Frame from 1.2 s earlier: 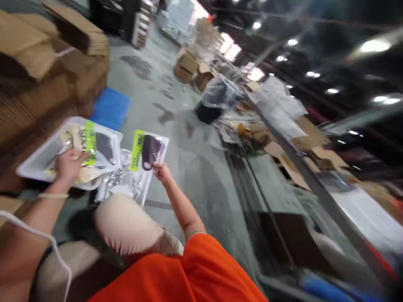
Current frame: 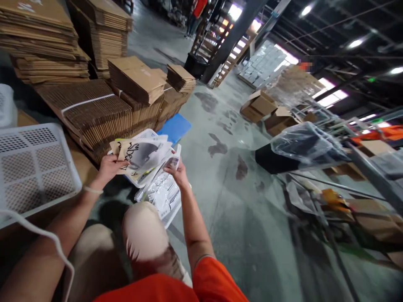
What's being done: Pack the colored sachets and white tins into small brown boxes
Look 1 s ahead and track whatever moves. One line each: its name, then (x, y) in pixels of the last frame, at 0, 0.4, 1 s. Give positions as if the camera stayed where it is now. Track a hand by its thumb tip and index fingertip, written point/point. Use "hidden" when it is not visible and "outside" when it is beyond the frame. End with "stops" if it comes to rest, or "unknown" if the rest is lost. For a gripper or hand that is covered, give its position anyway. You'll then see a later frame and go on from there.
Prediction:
bunch of sachets with green labels: (167, 162) (174, 159) (161, 174)
left hand: (130, 162)/(124, 162) (127, 154)/(126, 150) (134, 147)/(139, 145)
right hand: (162, 170)/(169, 167) (176, 167)/(180, 167) (167, 176)/(172, 173)

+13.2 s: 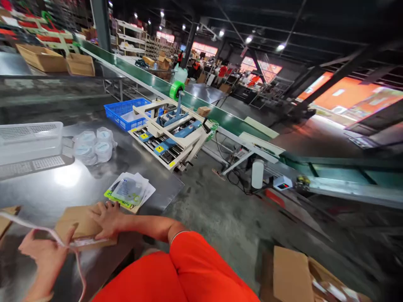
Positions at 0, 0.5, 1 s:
flat brown box with shipping label: (85, 225) (180, 208) (241, 186)
right hand: (97, 242)/(91, 215) (198, 207)/(192, 202) (254, 196)/(248, 197)

